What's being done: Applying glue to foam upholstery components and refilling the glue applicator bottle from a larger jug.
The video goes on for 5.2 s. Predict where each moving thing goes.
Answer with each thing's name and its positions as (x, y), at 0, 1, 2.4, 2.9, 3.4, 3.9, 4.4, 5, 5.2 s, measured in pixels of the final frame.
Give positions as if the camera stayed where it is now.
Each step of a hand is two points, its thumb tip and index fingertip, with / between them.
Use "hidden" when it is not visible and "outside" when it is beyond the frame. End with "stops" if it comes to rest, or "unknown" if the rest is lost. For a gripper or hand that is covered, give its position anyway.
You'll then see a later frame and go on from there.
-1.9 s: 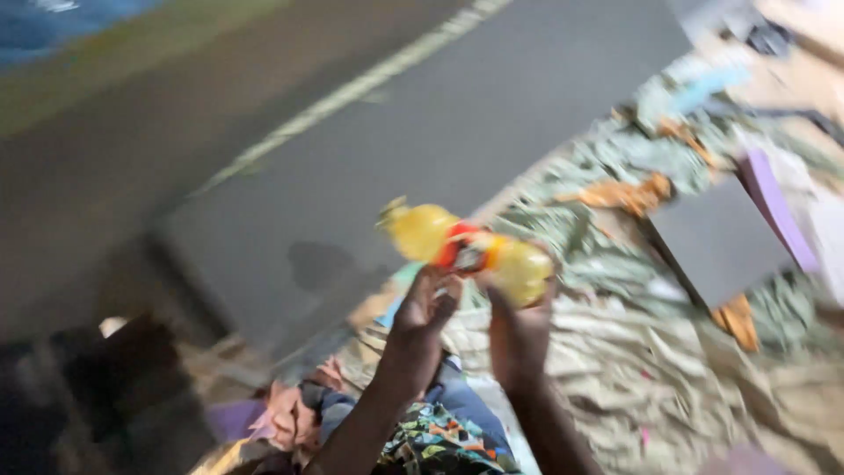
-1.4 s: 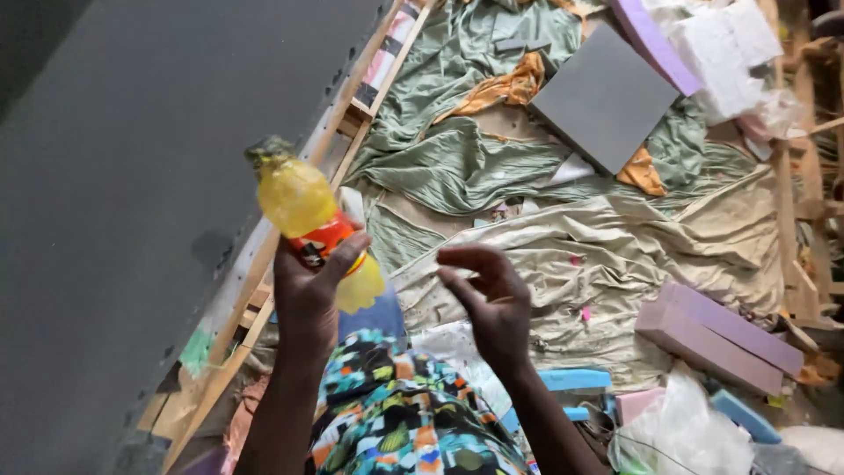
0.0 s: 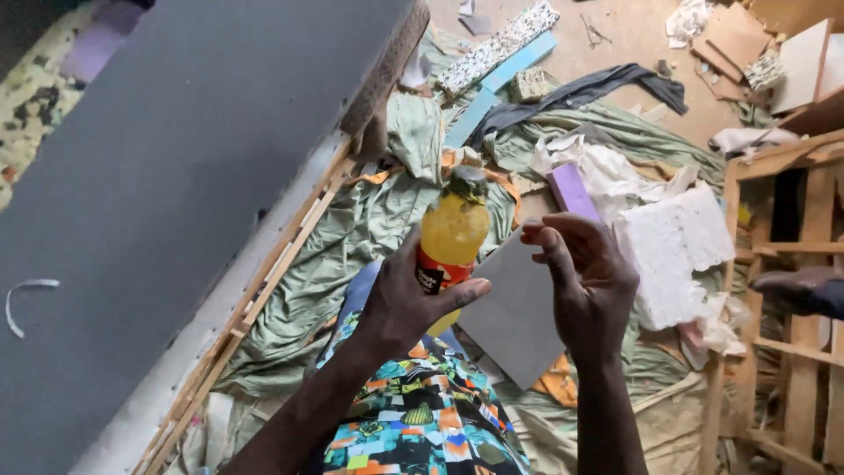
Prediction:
small yellow glue bottle with red label: (448, 253) outside outside outside outside outside outside outside outside
dark glue-crusted bottle cap: (467, 181) outside outside outside outside outside outside outside outside
speckled foam scrap: hidden hidden outside outside (259, 10) outside outside outside outside
left hand: (487, 289)/(453, 252) outside outside outside unknown
right hand: (540, 230)/(541, 222) outside outside outside (263, 10)/(249, 9) outside outside outside outside

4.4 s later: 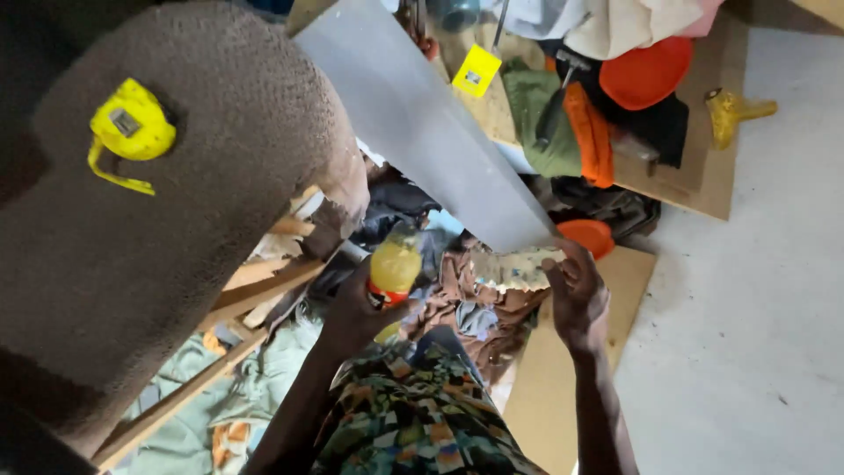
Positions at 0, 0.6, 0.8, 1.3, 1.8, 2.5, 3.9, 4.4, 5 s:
small yellow glue bottle with red label: (393, 274) (495, 253) (523, 231) (480, 166) (416, 55) outside outside outside (415, 44)
dark glue-crusted bottle cap: (407, 230) (530, 217) (559, 196) (472, 122) outside outside outside hidden hidden
speckled foam scrap: (514, 268) (566, 250) (568, 244) (529, 170) hidden hidden hidden hidden hidden
left hand: (415, 310)/(394, 269) (505, 289)/(503, 261) (540, 263)/(529, 241) (521, 185)/(488, 168) (460, 66)/(433, 69) outside outside (448, 11)/(413, 15) (438, 73)/(410, 37)
right hand: (545, 255)/(556, 237) (573, 236)/(569, 218) (559, 233)/(552, 223) (533, 154)/(523, 140) outside/(441, 5) outside outside outside outside

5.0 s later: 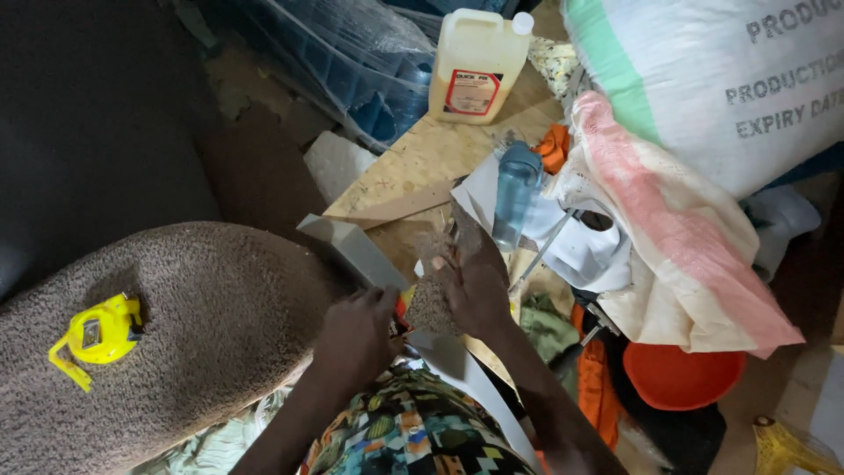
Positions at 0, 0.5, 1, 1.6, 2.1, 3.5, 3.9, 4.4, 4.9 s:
small yellow glue bottle with red label: (398, 314) (398, 308) (397, 306) (392, 302) (398, 293) (403, 273) (405, 270) (404, 261) (379, 286)
brown fabric scrap with white backing: (433, 288) (452, 294) (451, 284) (453, 284) (451, 283) (457, 257) stops
left hand: (410, 348)/(395, 308) (405, 316)/(380, 298) (387, 302)/(371, 297) (380, 280)/(368, 297) (363, 274)/(364, 277) (377, 263)/(379, 249) (380, 262)/(388, 251) (383, 232)/(384, 244) (455, 297)/(440, 240)
right hand: (438, 260)/(463, 243) (458, 263)/(438, 274) (466, 280)/(458, 277) (465, 270)/(467, 268) (453, 262)/(440, 261) (477, 241)/(480, 268) (476, 239)/(485, 263) (473, 245)/(480, 263) (460, 240)/(464, 246)

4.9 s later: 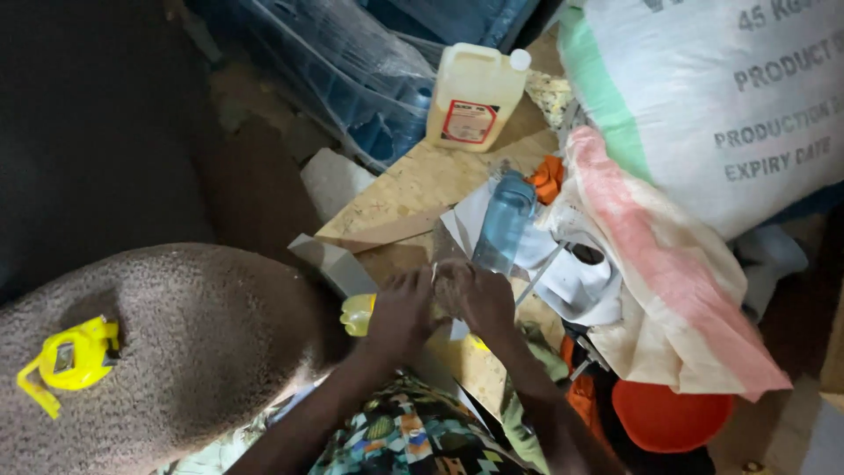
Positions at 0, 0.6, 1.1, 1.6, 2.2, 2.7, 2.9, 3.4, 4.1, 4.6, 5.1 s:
small yellow glue bottle with red label: (369, 313) (406, 289) (307, 242) (326, 229) (352, 234) (341, 247) (357, 258) (421, 313) (544, 324) (636, 310) (632, 311)
brown fabric scrap with white backing: (451, 284) (464, 257) (420, 292) stops
large plastic glue jug: (473, 98) (473, 98) (473, 98) (473, 98) (472, 121) (608, 256) (588, 349) (564, 356) (574, 368) stops
white jug cap: (520, 59) (520, 59) (520, 59) (520, 59) (525, 113) (541, 210) (549, 257) (574, 402) (573, 405) (561, 393) (565, 392)
left hand: (445, 327)/(433, 269) (432, 331)/(431, 284) (348, 276)/(312, 205) (359, 242)/(332, 200) (375, 244)/(363, 220) (370, 255)/(351, 230) (387, 270)/(366, 237) (445, 341)/(429, 304) (562, 358)/(555, 300) (634, 339)/(661, 298) (627, 338)/(649, 298)
right hand: (453, 270)/(456, 275) (493, 252)/(495, 257) (479, 224)/(482, 229) (460, 178)/(463, 179) (444, 118)/(469, 110) (673, 194)/(653, 197) (626, 307)/(612, 312) (601, 338)/(590, 339) (540, 386)/(577, 387) (530, 357)/(553, 372) (527, 364)/(548, 372)

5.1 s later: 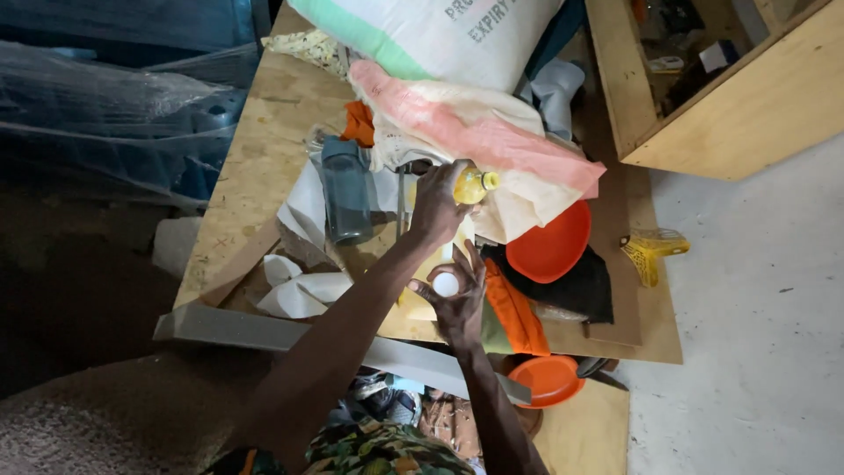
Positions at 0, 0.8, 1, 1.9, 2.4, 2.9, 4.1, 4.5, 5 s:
white jug cap: (446, 284) (451, 284) (455, 284) (464, 281) (464, 280) (466, 278) (468, 278) (468, 275) (519, 273)
left hand: (479, 210)/(472, 167) (480, 206)/(472, 164) (481, 207)/(472, 163) (482, 201)/(466, 160) (484, 193)/(462, 155) (480, 196)/(466, 155) (476, 192)/(464, 153) stops
right hand: (408, 283)/(431, 278) (418, 272)/(444, 271) (420, 277)/(442, 280) (431, 264)/(453, 272) (428, 286)/(452, 278) (445, 280)/(472, 268) (468, 289)/(454, 272) (466, 289)/(474, 268) (512, 283)/(533, 259)

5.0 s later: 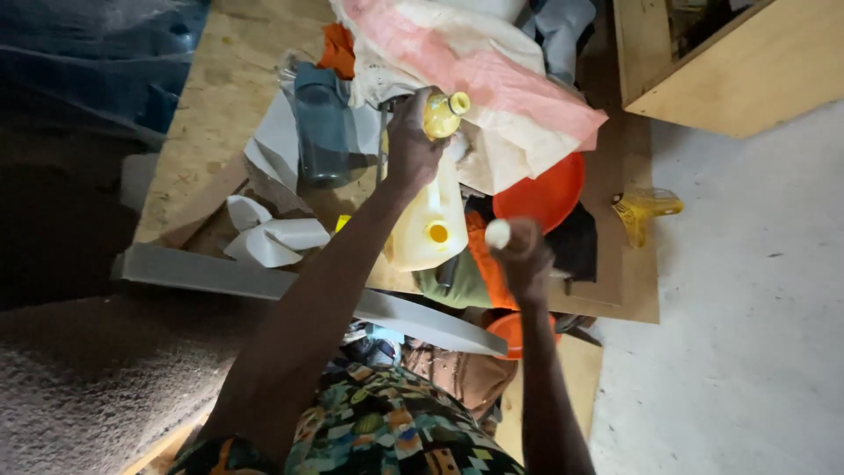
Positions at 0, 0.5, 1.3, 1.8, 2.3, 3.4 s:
small yellow glue bottle with red label: (439, 117) (421, 105) (368, 330) (407, 364) (428, 367) (424, 364)
large plastic glue jug: (427, 211) (427, 211) (432, 219) (450, 211) (480, 211) (479, 202)
white jug cap: (497, 234) (470, 277) (470, 277) (470, 277) hidden hidden
left hand: (458, 137)/(441, 93) (445, 124)/(413, 74) (392, 362)/(380, 312) (430, 417)/(432, 348) (445, 415)/(451, 350) (442, 415)/(450, 346)
right hand: (489, 244)/(513, 219) (483, 227)/(493, 220) (438, 140)/(467, 183) (444, 188)/(502, 261) (476, 218)/(532, 291) (464, 241)/(525, 311)

